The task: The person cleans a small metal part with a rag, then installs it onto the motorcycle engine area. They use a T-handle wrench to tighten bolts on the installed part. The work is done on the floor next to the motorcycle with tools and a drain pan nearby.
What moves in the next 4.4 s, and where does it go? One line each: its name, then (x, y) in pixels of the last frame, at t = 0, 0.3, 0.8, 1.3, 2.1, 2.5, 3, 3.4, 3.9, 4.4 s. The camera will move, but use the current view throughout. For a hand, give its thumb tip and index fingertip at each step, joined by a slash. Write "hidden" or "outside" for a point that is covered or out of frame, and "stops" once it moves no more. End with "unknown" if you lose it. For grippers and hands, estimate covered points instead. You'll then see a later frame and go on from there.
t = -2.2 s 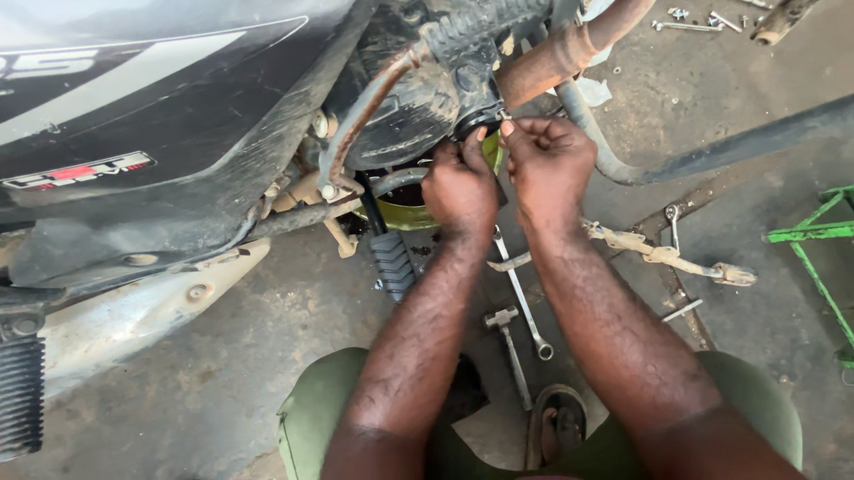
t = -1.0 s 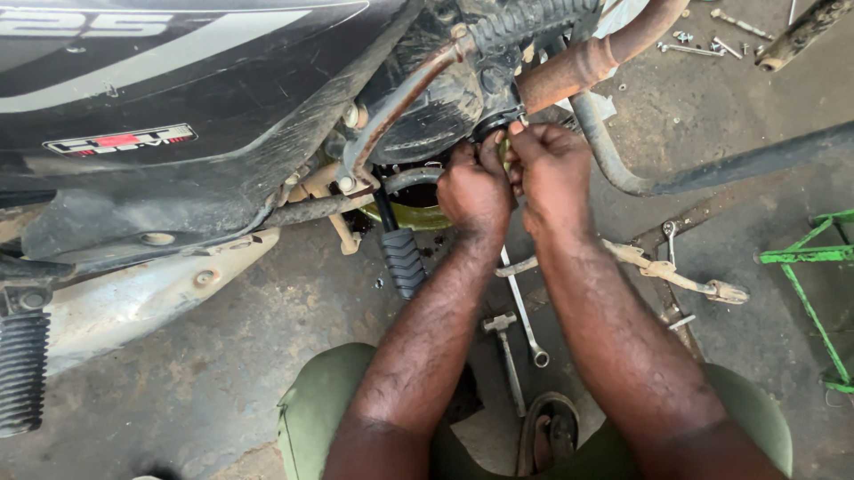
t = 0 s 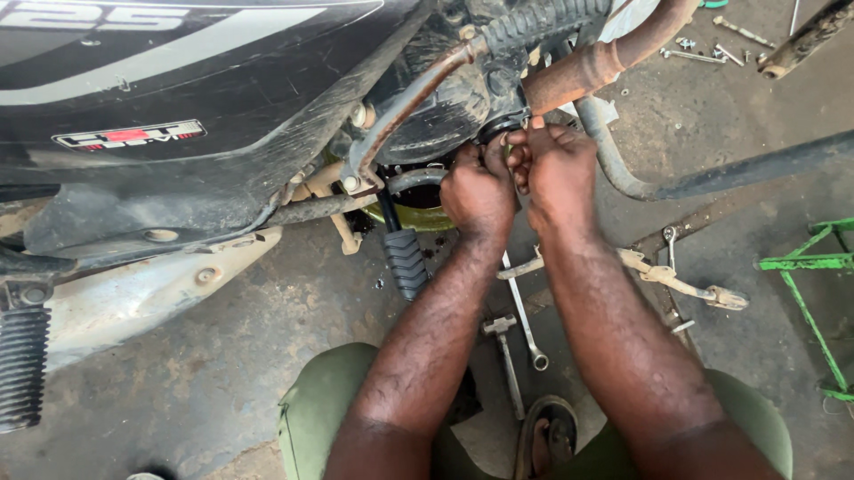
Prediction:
right hand: (530, 120)/(516, 140) (525, 122)/(521, 139) (524, 125)/(529, 138) (531, 123)/(528, 139) (531, 125)/(538, 140) (531, 125)/(534, 137) (531, 124)/(530, 139) (533, 128)/(533, 139) (537, 118)/(527, 148) (538, 116)/(524, 143)

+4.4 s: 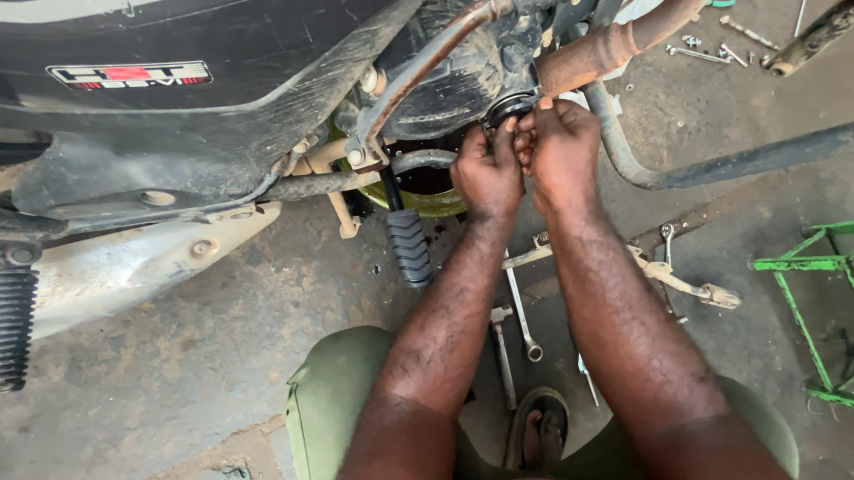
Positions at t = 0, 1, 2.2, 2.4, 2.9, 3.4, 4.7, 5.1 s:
round black metal cover: (511, 107) (514, 110) (514, 107) (515, 107) hidden hidden (526, 85) (527, 85)
small silver bolt: (540, 96) (546, 76) stops
small silver bolt: hidden (548, 157) (501, 135) (496, 134) hidden hidden (507, 117) (503, 112)
left hand: (507, 122)/(499, 141) (507, 124)/(497, 136) (494, 137)/(489, 134) (501, 138)/(484, 128) (533, 114)/(519, 101) (505, 113)/(490, 120) (509, 129)/(505, 124) (509, 121)/(507, 120)
right hand: (544, 96)/(529, 123) (558, 146)/(548, 151) (510, 132)/(509, 129) (512, 129)/(512, 130) (491, 131)/(500, 132) (412, 156)/(425, 156) (520, 100)/(522, 107) (518, 101)/(521, 108)

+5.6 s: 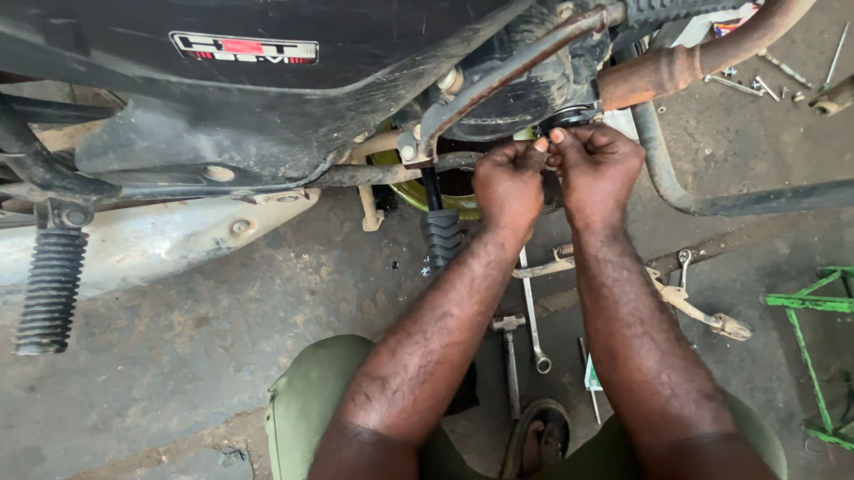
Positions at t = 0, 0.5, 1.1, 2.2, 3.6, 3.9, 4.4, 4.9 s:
round black metal cover: (567, 119) (570, 116) (572, 115) (580, 110) (583, 103) stops
left hand: (543, 145)/(546, 154) (550, 141)/(546, 150) (551, 140)/(546, 149) (559, 140)/(553, 149) (561, 126)/(553, 135) (561, 124)/(554, 135) (557, 117)/(556, 136) (559, 126)/(559, 132)
right hand: (556, 131)/(558, 137) (559, 129)/(561, 135) (560, 127)/(562, 131) (564, 125)/(566, 129) (572, 114)/(573, 117) (571, 113)/(573, 118) (569, 109)/(566, 116) (571, 111)/(573, 116)

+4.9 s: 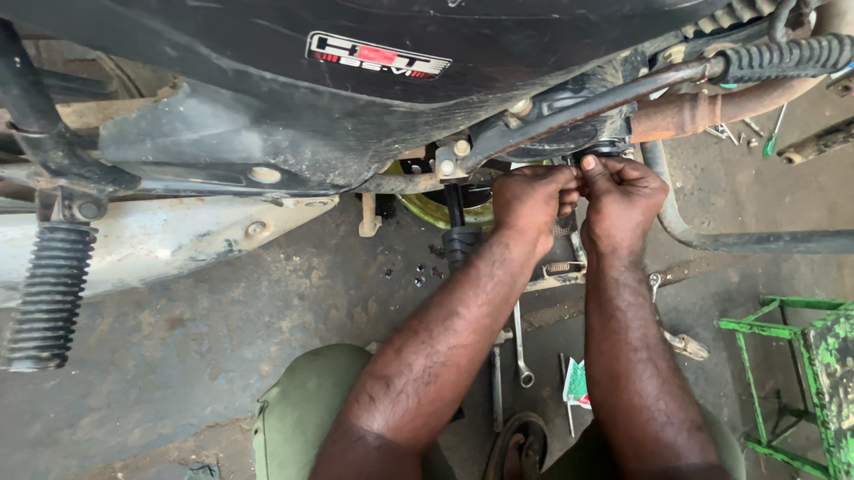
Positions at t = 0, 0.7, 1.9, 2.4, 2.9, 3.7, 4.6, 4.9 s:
round black metal cover: (602, 149) (602, 149) hidden hidden hidden (586, 149) stops
left hand: (572, 170)/(572, 175) (575, 170)/(572, 179) (532, 180)/(529, 184) unknown

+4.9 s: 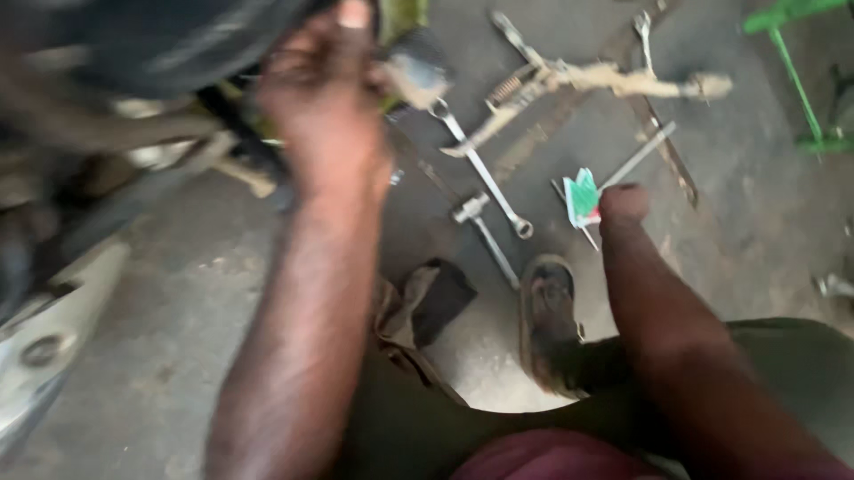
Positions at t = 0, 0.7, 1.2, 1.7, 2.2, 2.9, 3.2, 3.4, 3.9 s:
steel T-handle wrench: (630, 163) (651, 151) (785, 322) hidden hidden hidden hidden hidden hidden
left hand: (349, 12)/(356, 31) outside/(347, 12) (546, 157)/(534, 182) (507, 126)/(533, 161) (422, 50)/(453, 95) (457, 122)/(505, 175) (429, 106)/(478, 152) (430, 99)/(475, 145) (419, 83)/(467, 128)
right hand: (617, 178)/(620, 178) (567, 187)/(588, 195) (656, 246)/(638, 248) (622, 329)/(632, 308) (555, 305)/(562, 273) (596, 319)/(559, 331) (567, 325)/(571, 306) (571, 327)/(593, 287) (617, 312)/(561, 325)

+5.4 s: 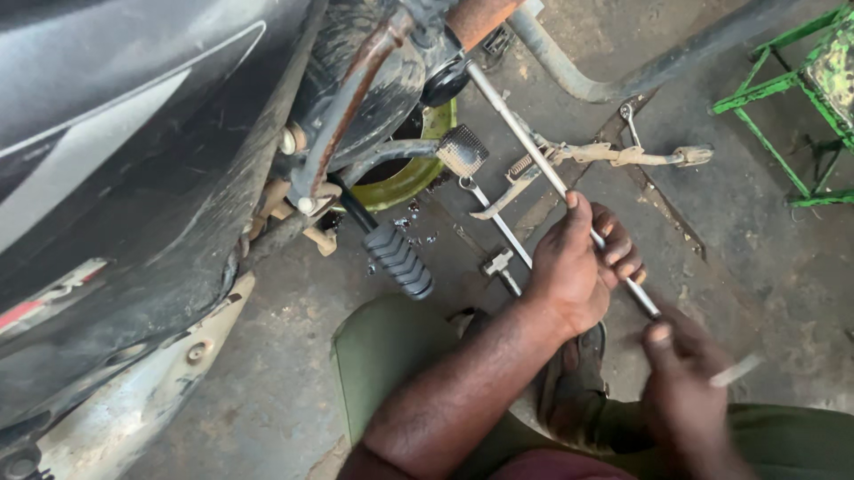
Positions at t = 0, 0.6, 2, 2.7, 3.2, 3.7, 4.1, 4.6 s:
steel T-handle wrench: (570, 200) (560, 195) (510, 222) (513, 220) (518, 216) (554, 198) (554, 187) (565, 188)
left hand: (570, 191)/(599, 233) (541, 175)/(573, 208) (474, 182)/(508, 214) (467, 168)/(501, 198) (464, 159)/(495, 186) (508, 143)/(539, 173) (506, 125)/(536, 157) (563, 182)/(602, 224)
right hand: (678, 312)/(639, 349) (632, 339)/(733, 310) (613, 322)/(578, 336) (612, 338)/(584, 324) (596, 342)/(606, 311) (622, 343)/(696, 299) (608, 333)/(677, 277) (676, 300)/(629, 321)

